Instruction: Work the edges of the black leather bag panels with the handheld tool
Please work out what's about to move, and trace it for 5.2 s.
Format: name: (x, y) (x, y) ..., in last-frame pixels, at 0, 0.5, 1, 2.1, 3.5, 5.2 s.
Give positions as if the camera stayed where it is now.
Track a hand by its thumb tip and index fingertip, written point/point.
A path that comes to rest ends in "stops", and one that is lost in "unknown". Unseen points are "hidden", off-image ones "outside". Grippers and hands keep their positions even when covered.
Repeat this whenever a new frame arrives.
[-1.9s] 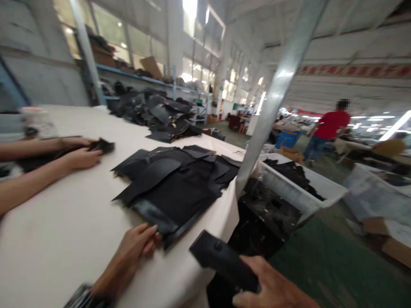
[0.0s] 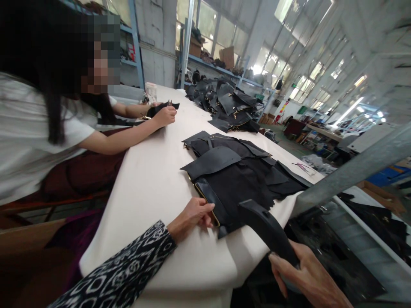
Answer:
black handheld tool: (268, 230) (239, 214) (232, 190) (239, 218) (232, 227) hidden
black leather bag panel with zipper: (228, 186) (229, 186) (229, 192) (234, 190) (235, 193) (248, 207)
left hand: (217, 205)/(213, 212) (211, 195)/(210, 193) (217, 202)/(218, 201) (198, 175)/(198, 180) (210, 186)/(206, 197) (223, 183)/(221, 184)
right hand: (267, 254)/(280, 275) (243, 238)/(248, 247) (232, 201)/(238, 212) (243, 242)/(246, 249) (238, 260)/(240, 260) unknown

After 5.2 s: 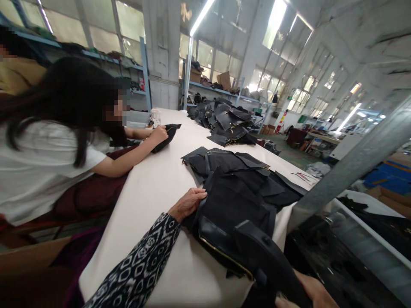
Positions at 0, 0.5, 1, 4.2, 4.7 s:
black handheld tool: hidden (223, 247) (257, 254) hidden hidden
black leather bag panel with gold clasp: hidden hidden hidden (254, 204) (216, 220)
left hand: (212, 196)/(211, 197) (213, 198)/(211, 197) (218, 207)/(227, 197) (235, 145)/(235, 141) (188, 205)/(193, 208)

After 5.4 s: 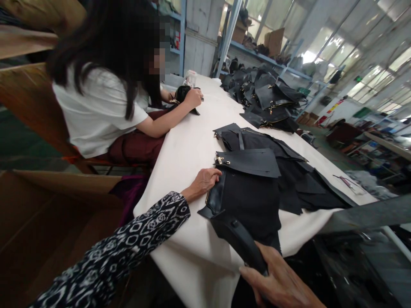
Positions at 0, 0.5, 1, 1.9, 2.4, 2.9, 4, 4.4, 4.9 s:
black handheld tool: (239, 240) (258, 232) (232, 234) hidden hidden hidden (290, 213) (282, 200) (303, 220)
black leather bag panel with gold clasp: (247, 192) (247, 191) (247, 192) (246, 193) (265, 203) (268, 210) (268, 221) (267, 221) (265, 233)
left hand: (216, 176)/(223, 177) (215, 176)/(222, 177) (215, 175)/(222, 177) (218, 158)/(218, 164) (235, 165)/(227, 173) (243, 179)/(242, 174) (249, 186)/(253, 175) (248, 187)/(253, 176) (257, 196)/(258, 187)
right hand: (244, 267)/(244, 266) (258, 258)/(261, 264) (238, 258)/(238, 251) unknown

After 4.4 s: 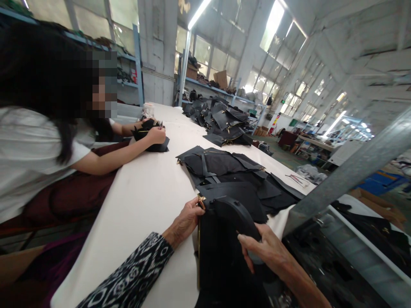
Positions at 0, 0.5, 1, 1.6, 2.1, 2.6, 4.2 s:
black handheld tool: (236, 219) (256, 234) (251, 237) (239, 249) (254, 237) (277, 247) (304, 264)
black leather bag panel with gold clasp: (228, 246) (229, 260) (226, 263) (225, 261) (230, 261) (217, 257) (225, 271)
left hand: (207, 213)/(212, 199) (217, 221)/(218, 209) (219, 221)/(218, 211) (217, 217)/(215, 215) (216, 215)/(216, 210) (196, 202)/(192, 204) (213, 213)/(207, 222)
right hand: (238, 236)/(245, 253) (257, 252)/(266, 275) (252, 258)/(260, 277) (245, 273)/(250, 285) (256, 257)/(264, 277) (276, 264)/(286, 289) (307, 287)/outside

